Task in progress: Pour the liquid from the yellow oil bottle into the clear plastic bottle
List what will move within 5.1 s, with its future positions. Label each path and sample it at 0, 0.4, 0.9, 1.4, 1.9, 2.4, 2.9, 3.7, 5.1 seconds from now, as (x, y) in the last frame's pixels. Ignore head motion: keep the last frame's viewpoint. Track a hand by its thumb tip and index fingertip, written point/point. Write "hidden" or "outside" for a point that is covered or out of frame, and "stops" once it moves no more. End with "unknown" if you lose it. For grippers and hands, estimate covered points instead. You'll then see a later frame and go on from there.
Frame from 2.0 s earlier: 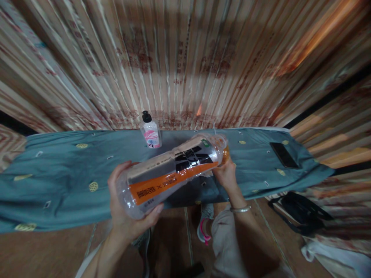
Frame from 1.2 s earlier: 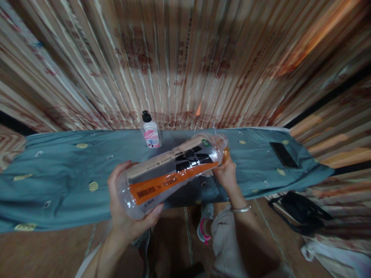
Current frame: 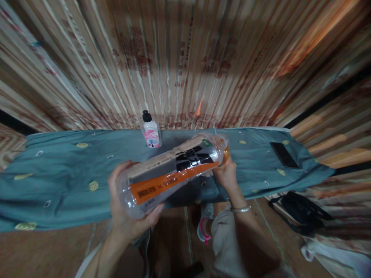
large clear bottle with orange and black label: (172, 174) (172, 174) (172, 174) (172, 173) (172, 173) (171, 171) (170, 171) (169, 171) (182, 165)
left hand: (161, 200)/(131, 161) (161, 200)/(131, 161) (161, 200)/(132, 161) (160, 197)/(133, 162) (158, 195)/(129, 161) (158, 196)/(129, 161) (159, 197)/(128, 160) (160, 198)/(129, 160) (175, 193)/(145, 156)

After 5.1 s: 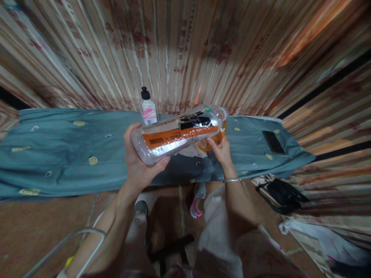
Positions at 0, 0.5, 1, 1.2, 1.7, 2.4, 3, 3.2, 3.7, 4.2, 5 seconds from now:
large clear bottle with orange and black label: (177, 134) (177, 134) (171, 134) stops
left hand: (170, 155)/(143, 125) (168, 155)/(142, 126) (163, 153)/(136, 127) (162, 155)/(134, 127) stops
right hand: (207, 137)/(211, 130) (201, 138)/(211, 131) (198, 137)/(210, 130) stops

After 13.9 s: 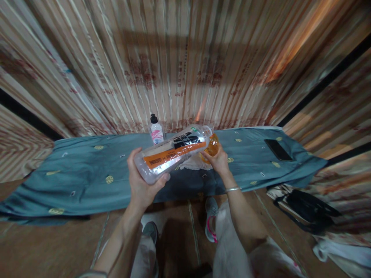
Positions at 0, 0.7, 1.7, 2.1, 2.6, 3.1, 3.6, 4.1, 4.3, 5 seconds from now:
large clear bottle with orange and black label: (173, 152) (172, 153) (173, 153) (171, 153) (169, 154) (170, 153) (169, 153) (168, 155) (165, 156) (164, 156)
left hand: (167, 173)/(140, 149) (167, 173)/(140, 150) (167, 173)/(141, 151) (165, 172)/(140, 150) (162, 172)/(139, 151) (165, 171)/(141, 150) (165, 170)/(142, 149) (160, 172)/(138, 151) (157, 173)/(136, 152) (156, 175)/(136, 152)

